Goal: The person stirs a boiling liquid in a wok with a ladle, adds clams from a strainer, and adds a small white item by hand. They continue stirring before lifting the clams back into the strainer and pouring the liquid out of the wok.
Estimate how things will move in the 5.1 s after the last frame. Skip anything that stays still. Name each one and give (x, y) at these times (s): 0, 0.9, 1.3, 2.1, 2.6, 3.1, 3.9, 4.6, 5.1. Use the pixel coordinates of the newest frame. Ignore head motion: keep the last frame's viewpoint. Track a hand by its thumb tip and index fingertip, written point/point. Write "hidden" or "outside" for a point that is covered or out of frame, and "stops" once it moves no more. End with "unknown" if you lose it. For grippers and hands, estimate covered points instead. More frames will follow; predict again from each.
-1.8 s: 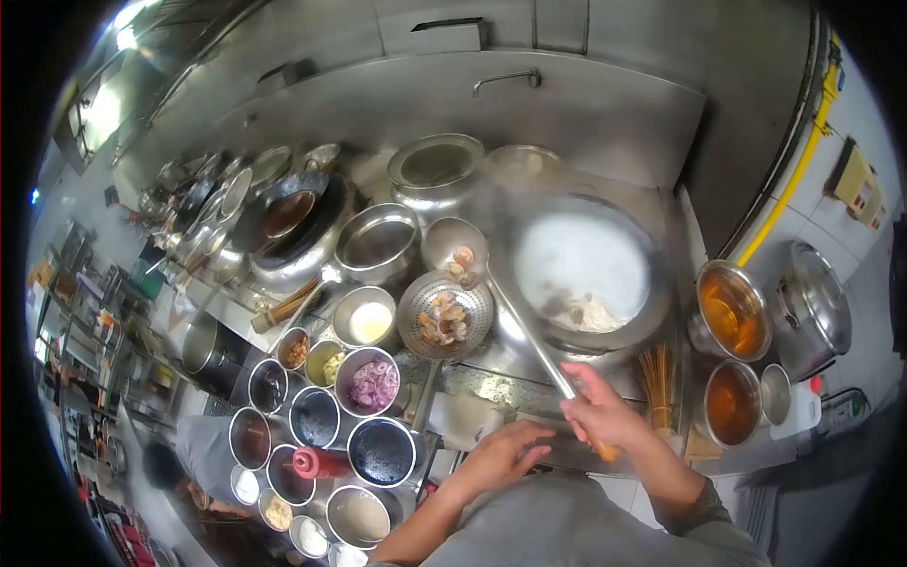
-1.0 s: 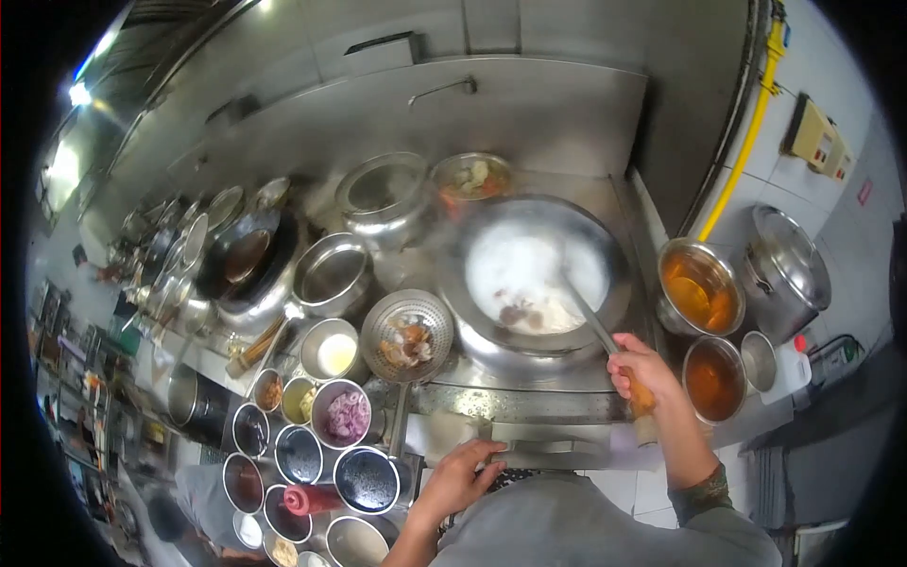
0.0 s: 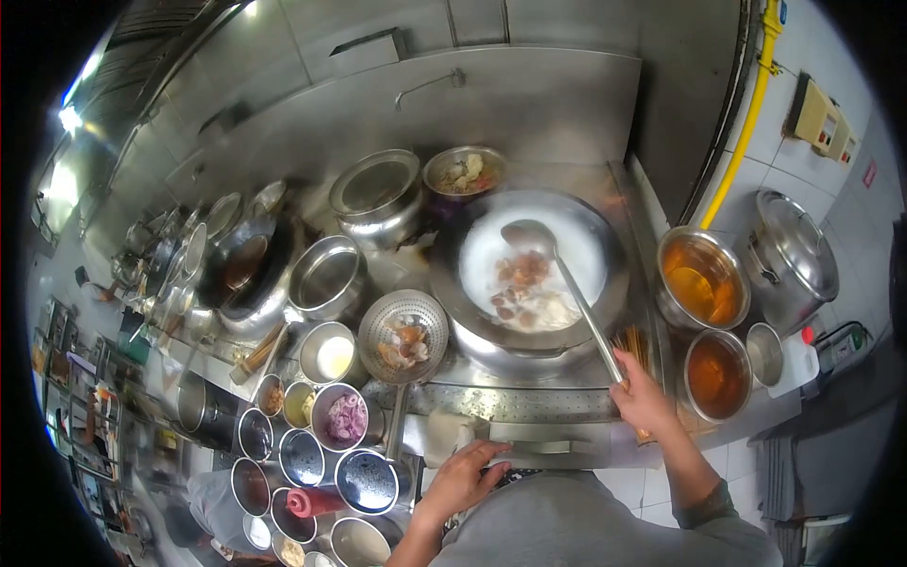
long steel ladle with wooden handle: (578, 301) (545, 315) (544, 315) (552, 323) (551, 329) (552, 345) (465, 349) (630, 336) (611, 349)
left hand: (509, 466)/(507, 447) (502, 463)/(501, 446) (490, 466)/(489, 449) (492, 470)/(492, 451) (483, 471)/(482, 452) unknown
right hand: (613, 388)/(617, 353) (596, 392)/(591, 363) (597, 399)/(595, 366) (599, 406)/(599, 370) (607, 409)/(605, 378) (616, 429)/(610, 393) (540, 443)/(532, 405) (671, 440)/(676, 399) (673, 420)/(663, 393)

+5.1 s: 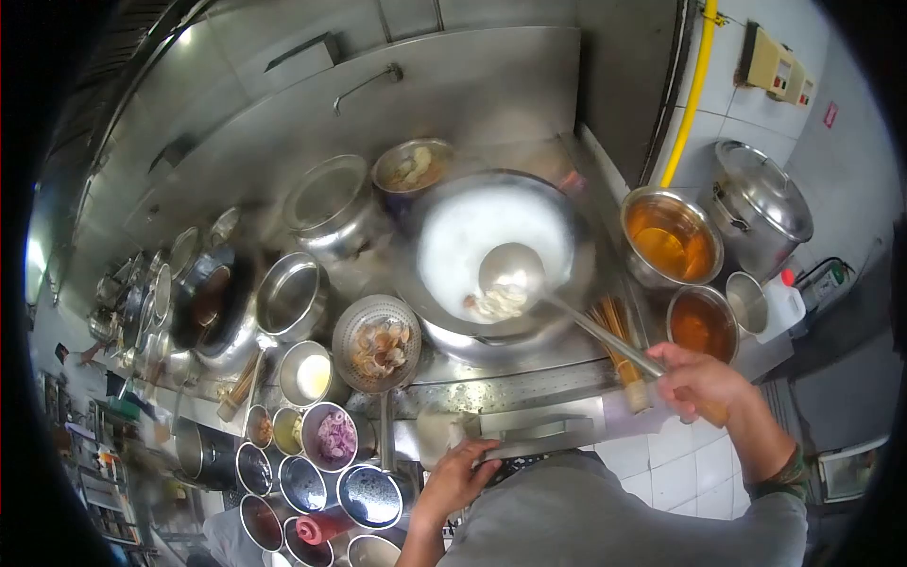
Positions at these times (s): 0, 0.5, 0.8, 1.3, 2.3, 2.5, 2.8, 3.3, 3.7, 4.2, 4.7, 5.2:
long steel ladle with wooden handle: (587, 323) (534, 273) (489, 174) (565, 261) (539, 293) (540, 289) (545, 281) (539, 288) (550, 311) (547, 317) (565, 325) (545, 325)
left hand: (499, 463)/(495, 443) (466, 475)/(456, 458) (456, 491)/(445, 473) (445, 487)/(434, 471) (468, 479)/(459, 460) (469, 474)/(461, 455) (473, 469)/(465, 451) (469, 463)/(460, 446) (467, 461)/(459, 440) (475, 465)/(466, 446) (466, 472)/(458, 455) (464, 472)/(459, 453)
right hand: (664, 386)/(648, 359) (612, 318)/(595, 302) (502, 221)/(501, 200) (584, 314)/(583, 286) (592, 373)/(585, 340) (584, 375)/(582, 341) (570, 364)/(574, 332) (591, 366)/(585, 334) (622, 383)/(608, 354) (619, 389)/(607, 361) (648, 406)/(633, 374) (620, 409)/(611, 374)

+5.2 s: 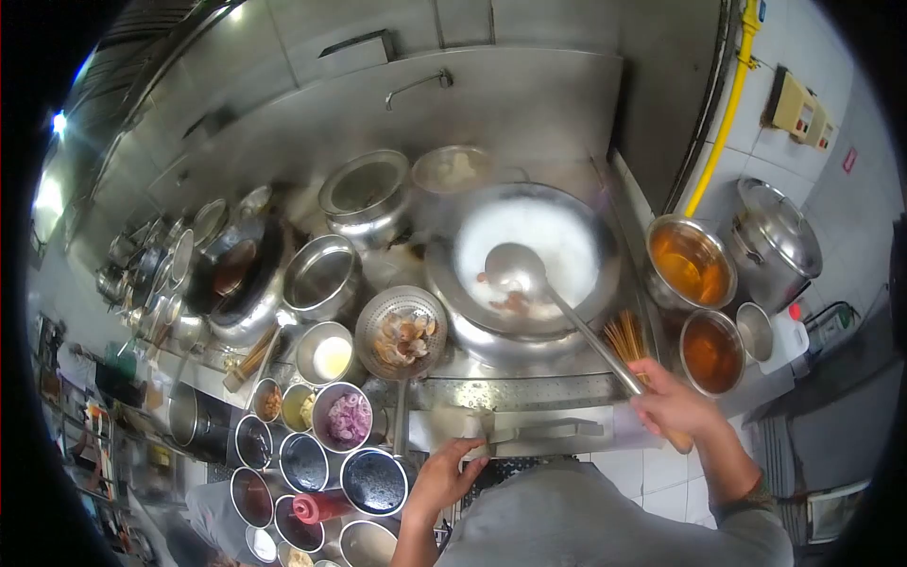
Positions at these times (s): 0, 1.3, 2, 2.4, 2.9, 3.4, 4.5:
long steel ladle with wooden handle: (577, 323) (474, 306) (583, 300) (585, 294) (583, 297) (606, 307) (558, 309)
left hand: (483, 459)/(479, 441) (457, 469)/(452, 451) (493, 450)/(487, 431) (507, 450)/(501, 431) (509, 453)/(502, 436) (498, 456)/(491, 439) (486, 450)/(481, 433)
right hand: (639, 406)/(632, 375) (517, 399)/(519, 360) (623, 358)/(618, 339) (629, 376)/(623, 350) (622, 382)/(620, 351) (653, 390)/(650, 357) (623, 388)/(612, 361)

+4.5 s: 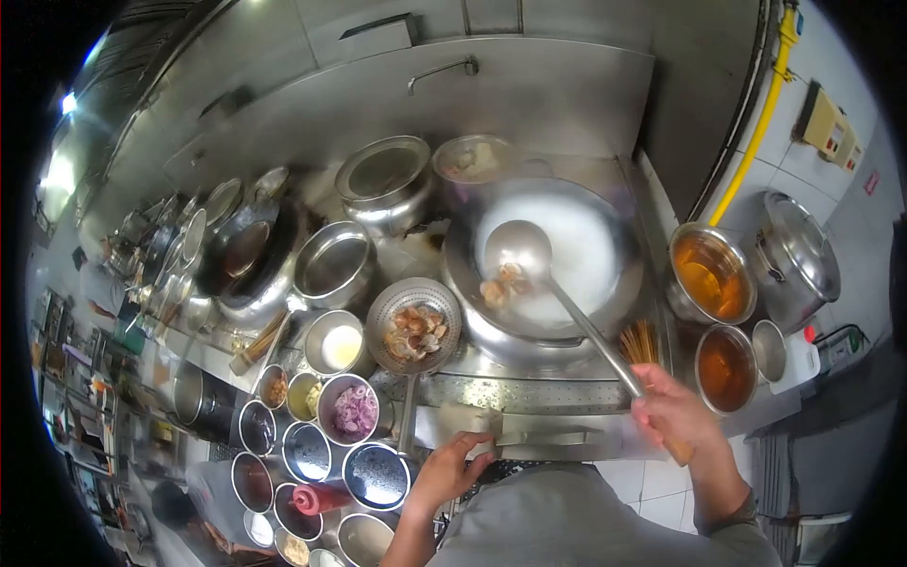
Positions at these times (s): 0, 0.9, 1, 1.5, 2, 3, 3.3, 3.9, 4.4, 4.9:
long steel ladle with wooden handle: (580, 318) (461, 347) (466, 347) (483, 362) (576, 313) (604, 284) (601, 303) (607, 299) (606, 294) (551, 289)
left hand: (493, 456)/(489, 438) (461, 473)/(459, 453) (454, 469)/(451, 449) (408, 359)/(405, 350) (440, 328)/(418, 320) (577, 366)/(573, 356) (586, 352)/(576, 338) (579, 354)/(576, 345) (497, 421)/(485, 401) (498, 427)/(474, 412)
right hand: (639, 406)/(629, 375) (508, 421)/(506, 385) (512, 424)/(511, 386) (532, 451)/(531, 413) (607, 449)/(618, 403) (626, 346)/(626, 323) (644, 360)/(638, 342) (645, 385)/(639, 360) (633, 376)/(631, 349) (602, 386)/(597, 351)

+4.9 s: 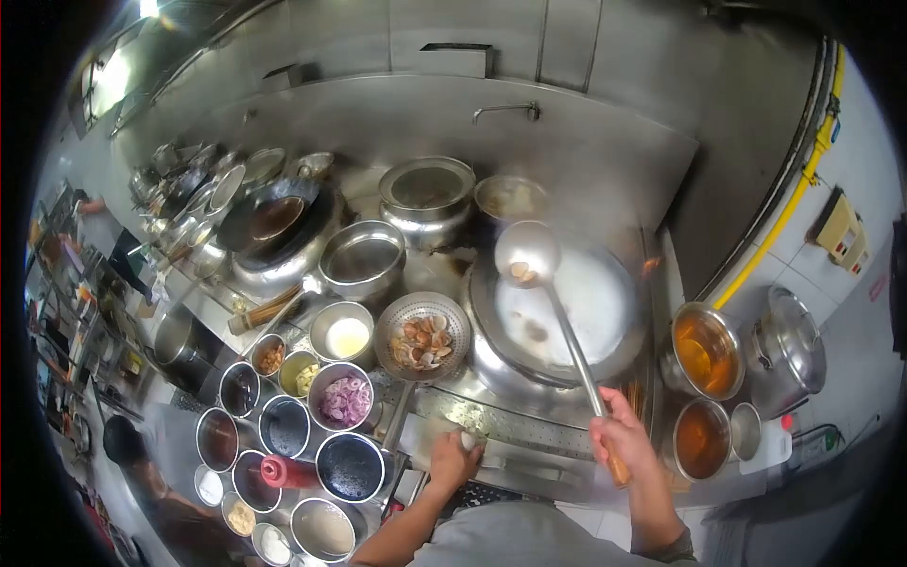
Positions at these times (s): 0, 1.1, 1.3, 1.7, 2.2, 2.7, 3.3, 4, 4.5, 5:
long steel ladle with wooden handle: (567, 329) (594, 349) (608, 347) (586, 355) (587, 385) (493, 354) (599, 322) (578, 362) stops
right hand: (593, 423)/(594, 392) (620, 415)/(615, 395) (632, 416)/(626, 396) (624, 432)/(617, 407) (646, 470)/(634, 441) (528, 449)/(533, 411) (604, 384)/(612, 360) (608, 441)/(607, 416) (604, 454)/(606, 424) (617, 438)/(609, 419)

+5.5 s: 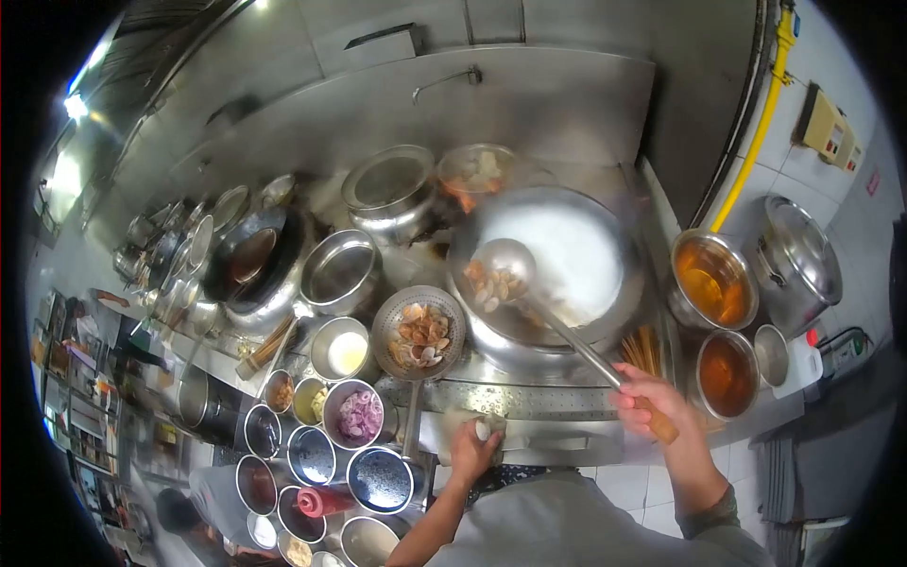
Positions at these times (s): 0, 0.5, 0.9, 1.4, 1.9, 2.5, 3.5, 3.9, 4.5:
long steel ladle with wooden handle: (561, 329) (475, 338) (479, 350) (599, 286) (592, 315) (594, 314) (646, 308) (631, 308) (631, 274)
left hand: (500, 433)/(482, 419) (498, 433)/(481, 420) (497, 435)/(481, 420) (498, 434)/(481, 419) (476, 400)/(464, 386) (445, 340)/(440, 336) (695, 429)/(703, 418) (688, 435)/(686, 424) (488, 423)/(477, 411)
right hand: (625, 387)/(611, 370) (547, 417)/(534, 386) (537, 429)/(532, 391) (615, 359)/(621, 324) (620, 387)/(621, 359) (618, 389)/(622, 361) (667, 348)/(655, 333) (659, 362)/(650, 338) (651, 337)/(652, 309)

